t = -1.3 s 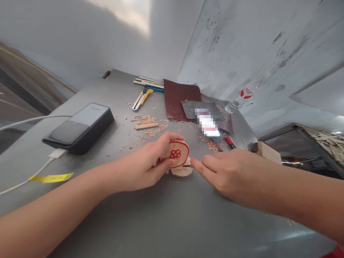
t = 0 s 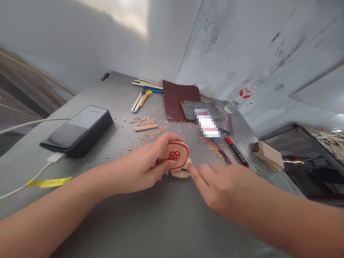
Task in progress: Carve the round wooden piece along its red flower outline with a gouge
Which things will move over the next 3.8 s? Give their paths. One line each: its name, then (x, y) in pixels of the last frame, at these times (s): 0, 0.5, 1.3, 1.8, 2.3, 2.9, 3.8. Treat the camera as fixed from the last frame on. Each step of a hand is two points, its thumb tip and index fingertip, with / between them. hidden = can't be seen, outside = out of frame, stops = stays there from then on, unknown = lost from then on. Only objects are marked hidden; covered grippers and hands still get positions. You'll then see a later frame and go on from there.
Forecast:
wooden-handled gouge: (196, 174) (203, 172) (201, 168) stops
left hand: (174, 162)/(181, 143) (171, 160)/(178, 142) (173, 161)/(179, 146) (173, 162)/(180, 145) (173, 161)/(180, 145) (175, 155)/(179, 142) (176, 154)/(179, 143)
right hand: (214, 184)/(191, 168) (227, 184)/(197, 170) (221, 170)/(198, 167) (221, 168)/(197, 167) (221, 171)/(199, 169) (217, 174)/(196, 168) (217, 169)/(197, 168)

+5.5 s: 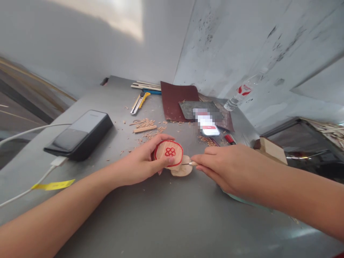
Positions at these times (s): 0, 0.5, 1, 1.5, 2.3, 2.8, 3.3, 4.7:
wooden-handled gouge: (202, 166) (200, 157) (199, 159) (199, 161) (204, 165) (206, 169) (202, 173) (202, 171)
right hand: (208, 166)/(200, 170) (199, 158)/(211, 165) (208, 163)/(210, 166) (212, 164)/(201, 166) (192, 166)/(213, 172) (195, 171)/(210, 182) (204, 172)/(200, 178) (212, 172)/(201, 175)

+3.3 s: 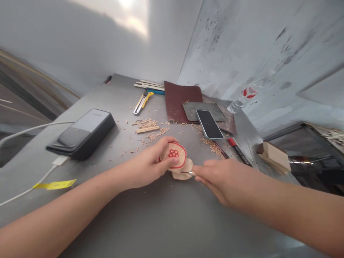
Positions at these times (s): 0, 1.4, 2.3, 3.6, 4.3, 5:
round wooden piece with red flower outline: (173, 155) (169, 155) (168, 160) (166, 156) (166, 152) (170, 150)
wooden-handled gouge: (204, 178) (204, 175) (199, 175) (204, 179) (200, 158) (196, 138)
left hand: (180, 156)/(178, 146) (174, 160)/(177, 143) (170, 170)/(173, 156) (172, 164)/(169, 153) (175, 155)/(169, 139) (173, 163)/(170, 139)
right hand: (206, 177)/(202, 183) (215, 177)/(203, 179) (215, 180)/(192, 170) (220, 186)/(199, 179) unknown

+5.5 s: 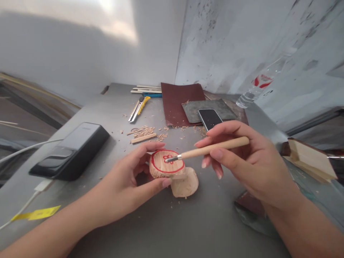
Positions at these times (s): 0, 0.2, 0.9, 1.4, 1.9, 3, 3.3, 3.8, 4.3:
round wooden piece with red flower outline: (167, 163) (165, 162) (167, 168) (167, 168) (166, 170) (159, 177) (160, 178) stops
wooden-handled gouge: (211, 149) (211, 152) (217, 157) (211, 164) (212, 159) (231, 169) (244, 176) (201, 170) (198, 167)
left hand: (170, 177)/(165, 148) (169, 173)/(165, 145) (171, 184)/(172, 153) (172, 189)/(175, 157) (171, 186)/(175, 150) (169, 174)/(174, 162) (164, 172)/(168, 169) (166, 170)/(168, 174) (167, 170)/(169, 173)
right hand: (211, 149)/(210, 138) (213, 143)/(217, 131) (202, 159)/(211, 156) (202, 165)/(202, 167) (210, 153)/(201, 165) (230, 141)/(238, 189) (219, 134)/(250, 199) (210, 135)/(221, 183) (195, 132)/(204, 173)

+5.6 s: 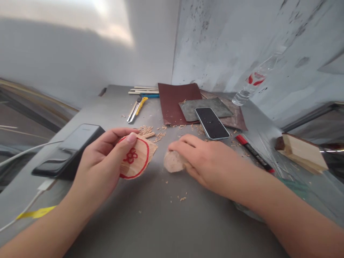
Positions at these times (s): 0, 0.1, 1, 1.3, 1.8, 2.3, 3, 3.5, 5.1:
round wooden piece with red flower outline: (135, 157) (135, 157) (139, 161) (139, 160) (150, 168) (151, 164) (152, 162) (152, 162) (154, 168)
plain wooden disc: (175, 161) (175, 163) (179, 150) (151, 208) (172, 168) (168, 178) stops
wooden-handled gouge: (196, 159) (196, 158) (192, 150) (170, 195) (188, 161) (190, 168) (192, 160) (200, 165) hidden
left hand: (141, 135)/(138, 133) (140, 135)/(137, 132) (146, 139)/(143, 138) (144, 139)/(142, 136) (162, 153)/(157, 145) (164, 178)/(162, 142) (150, 177)/(160, 138) (153, 179)/(161, 140) (169, 160)/(166, 154)
right hand: (191, 163)/(176, 159) (191, 160)/(175, 159) (184, 164)/(180, 150) (164, 215)/(156, 193) (179, 183)/(180, 169) (182, 181)/(186, 179) (176, 150)/(191, 167) (189, 171)/(195, 176) unknown

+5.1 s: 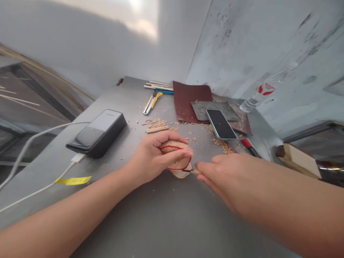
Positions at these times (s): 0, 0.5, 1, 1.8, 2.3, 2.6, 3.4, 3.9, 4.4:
round wooden piece with red flower outline: (176, 156) (181, 158) (178, 155) (177, 158) (168, 154) (163, 152) (161, 153) stops
plain wooden disc: (181, 168) (181, 168) (187, 171) (190, 175) (166, 170) stops
wooden-handled gouge: hidden hidden (209, 183) (219, 195) (202, 189) (199, 184) (193, 173) (190, 174) (186, 171)
left hand: (192, 150)/(187, 146) (193, 153)/(190, 148) (191, 149)/(188, 145) (191, 150)/(187, 147) (181, 135)/(176, 143) (175, 132)/(170, 141) (168, 131)/(156, 150) (167, 133)/(160, 152) (165, 134)/(160, 153)

